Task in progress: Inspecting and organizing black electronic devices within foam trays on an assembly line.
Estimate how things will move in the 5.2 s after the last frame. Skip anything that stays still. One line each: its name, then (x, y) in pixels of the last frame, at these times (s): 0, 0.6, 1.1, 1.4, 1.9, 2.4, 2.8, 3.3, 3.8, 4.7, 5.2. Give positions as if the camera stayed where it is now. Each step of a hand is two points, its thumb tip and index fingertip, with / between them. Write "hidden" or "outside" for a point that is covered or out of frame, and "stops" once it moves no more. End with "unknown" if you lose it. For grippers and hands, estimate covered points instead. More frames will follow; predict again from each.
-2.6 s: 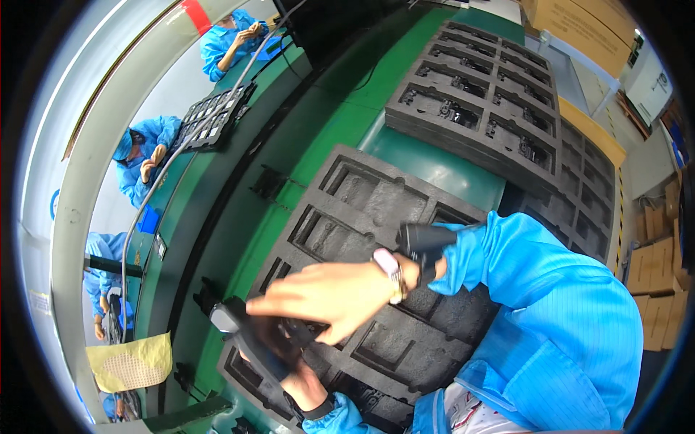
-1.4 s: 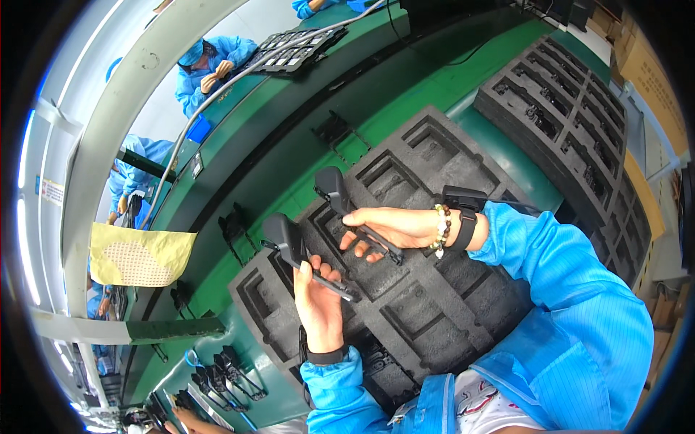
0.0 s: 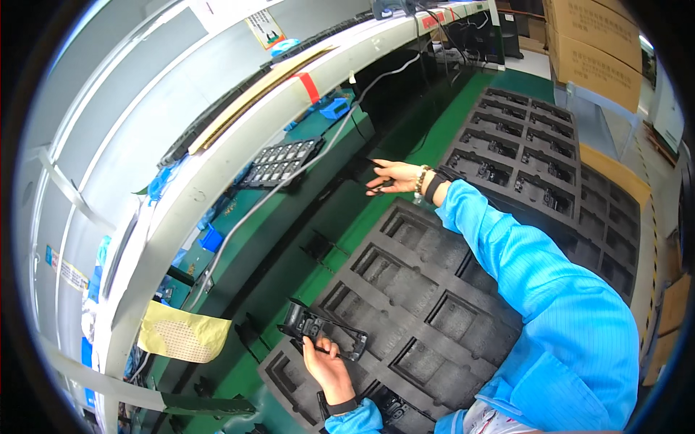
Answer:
black plastic device housing: (369, 174) (391, 168) (396, 165) (388, 166) (379, 186) stops
black plastic device housing: (320, 329) (324, 331) (323, 332) (323, 329) (322, 324) (332, 335) (355, 326) (358, 315) (356, 314) (353, 271) (347, 288)
black plastic device housing: (395, 409) (395, 409) (395, 409) (395, 409) (395, 409) (395, 409) (395, 409) (395, 409) (392, 408) (319, 323) (320, 324)
left hand: (302, 338)/(312, 337) (306, 340)/(317, 339) (306, 341)/(316, 336) (308, 338)/(318, 336) (317, 334)/(305, 317) (293, 343)/(307, 313) (315, 329)/(332, 307) (401, 429)/(367, 418) (366, 431)/(362, 417) (292, 334)/(313, 303) (295, 337)/(317, 308)
right hand: (375, 169)/(371, 161) (404, 162)/(407, 161) (411, 162)/(414, 162) (400, 162)/(405, 154) (348, 320)/(357, 324) (384, 344)/(384, 346) (368, 325)/(369, 330) (366, 312)/(364, 318) (364, 315)/(363, 319) (357, 267)/(345, 261) (357, 269)/(343, 283)

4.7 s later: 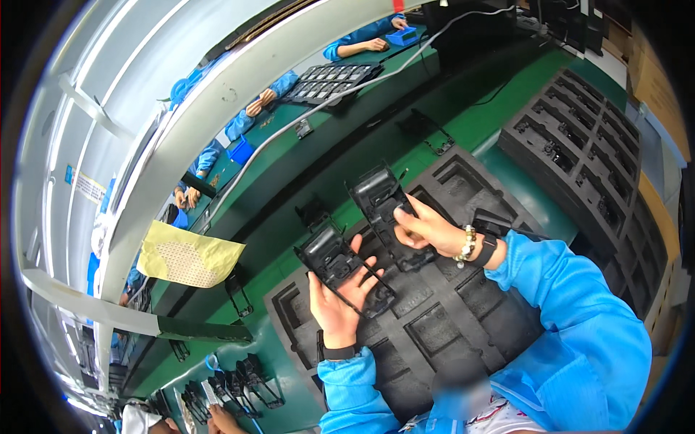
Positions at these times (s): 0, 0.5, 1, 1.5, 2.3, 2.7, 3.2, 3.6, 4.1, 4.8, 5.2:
black plastic device housing: (389, 214) (379, 232) (377, 234) (387, 217) (374, 244) (373, 245) (373, 246) (374, 249) (374, 250) (374, 250) (376, 224)
black plastic device housing: (342, 267) (343, 268) (342, 268) (349, 270) (356, 273) (355, 275) (357, 274) (357, 274) (356, 277) (357, 275) (328, 275)
left hand: (306, 271)/(337, 240) (309, 275)/(340, 247) (310, 275)/(340, 247) (320, 276)/(342, 245) (361, 271)/(333, 255) (354, 271)/(335, 254) (352, 269)/(337, 254) (351, 269)/(341, 258) (345, 268)/(347, 259) (348, 266)/(345, 260) (305, 278)/(329, 254)
right hand: (396, 210)/(382, 200) (395, 213)/(375, 225) (396, 216)/(380, 233) (400, 209)/(383, 222) (387, 257)/(371, 246) (385, 255)/(374, 249) (383, 255)/(376, 250) (382, 255)/(377, 256) (382, 254)/(380, 258) (380, 254)/(377, 258) (393, 212)/(370, 227)

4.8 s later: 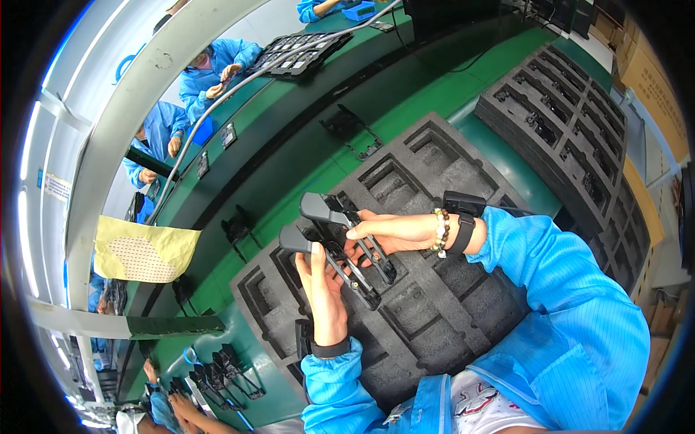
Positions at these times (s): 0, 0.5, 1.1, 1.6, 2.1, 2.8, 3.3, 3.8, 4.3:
black plastic device housing: (344, 227) (345, 198) (346, 190) (345, 194) (346, 180) (356, 187) (338, 201) (338, 202) (360, 153)
black plastic device housing: (326, 258) (291, 262) (310, 239) (312, 237) (305, 248) (308, 243) stops
left hand: (316, 246)/(314, 238) (270, 263)/(296, 234) (291, 254)/(295, 241) (300, 253)/(296, 235) (278, 258)/(283, 236) (301, 253)/(288, 235) (328, 255)/(285, 238) (329, 251)/(286, 235) (318, 248)/(289, 235)
right hand: (351, 232)/(348, 235) (364, 184)/(339, 202) (370, 174)/(348, 187) (368, 178)/(348, 190) (371, 174)/(356, 176) (359, 186)/(344, 207) (351, 231)/(342, 191) (355, 244)/(343, 184) (369, 139)/(353, 153)

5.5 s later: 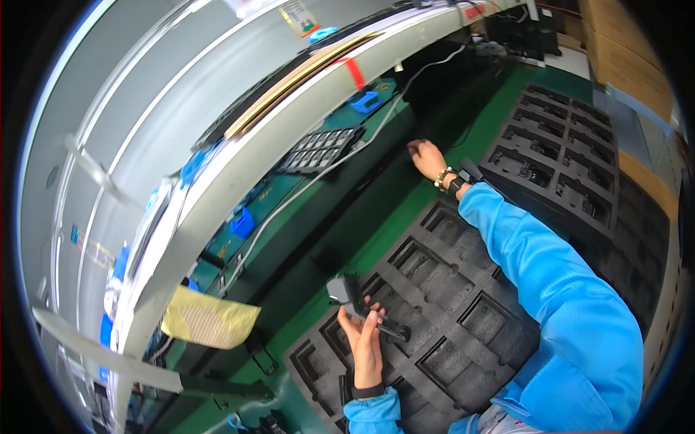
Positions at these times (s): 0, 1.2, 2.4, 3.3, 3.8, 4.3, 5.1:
black plastic device housing: (329, 261) (321, 263) (310, 289) stops
black plastic device housing: (363, 307) (376, 308) (357, 326) (360, 337) (450, 244) (507, 107) (468, 119)
left hand: (374, 312)/(350, 298) (379, 321)/(359, 294) (337, 342)/(334, 302) (300, 343)/(326, 316) (336, 324)/(346, 300) (411, 314)/(404, 298) (415, 320)/(403, 301)
right hand: (410, 148)/(408, 144) (350, 266)/(349, 259) (407, 359)/(384, 307) (398, 354)/(376, 323) (470, 203)/(466, 218) (514, 98)/(513, 107) (474, 121)/(478, 117)

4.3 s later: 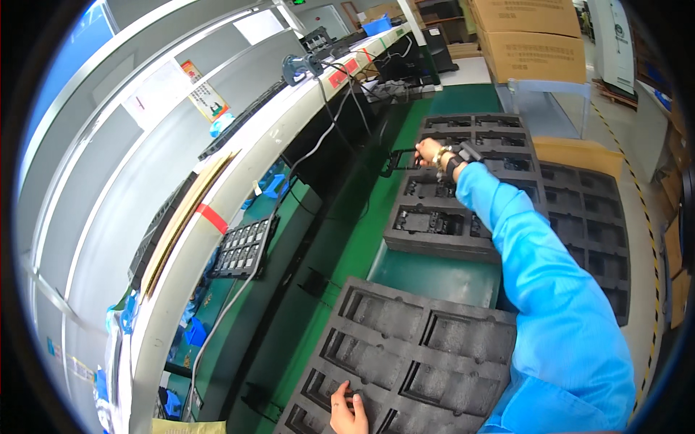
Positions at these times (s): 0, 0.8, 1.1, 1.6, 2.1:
black plastic device housing: (404, 161) (373, 181) (383, 146) (394, 167) (412, 206)
left hand: (357, 397)/(347, 385) (364, 400)/(347, 387) (366, 398)/(350, 385) (358, 393)/(344, 384) outside
right hand: (412, 146)/(412, 155) (381, 178)/(384, 173) (385, 149)/(392, 144) (395, 138)/(410, 141) (480, 305)/(462, 286)

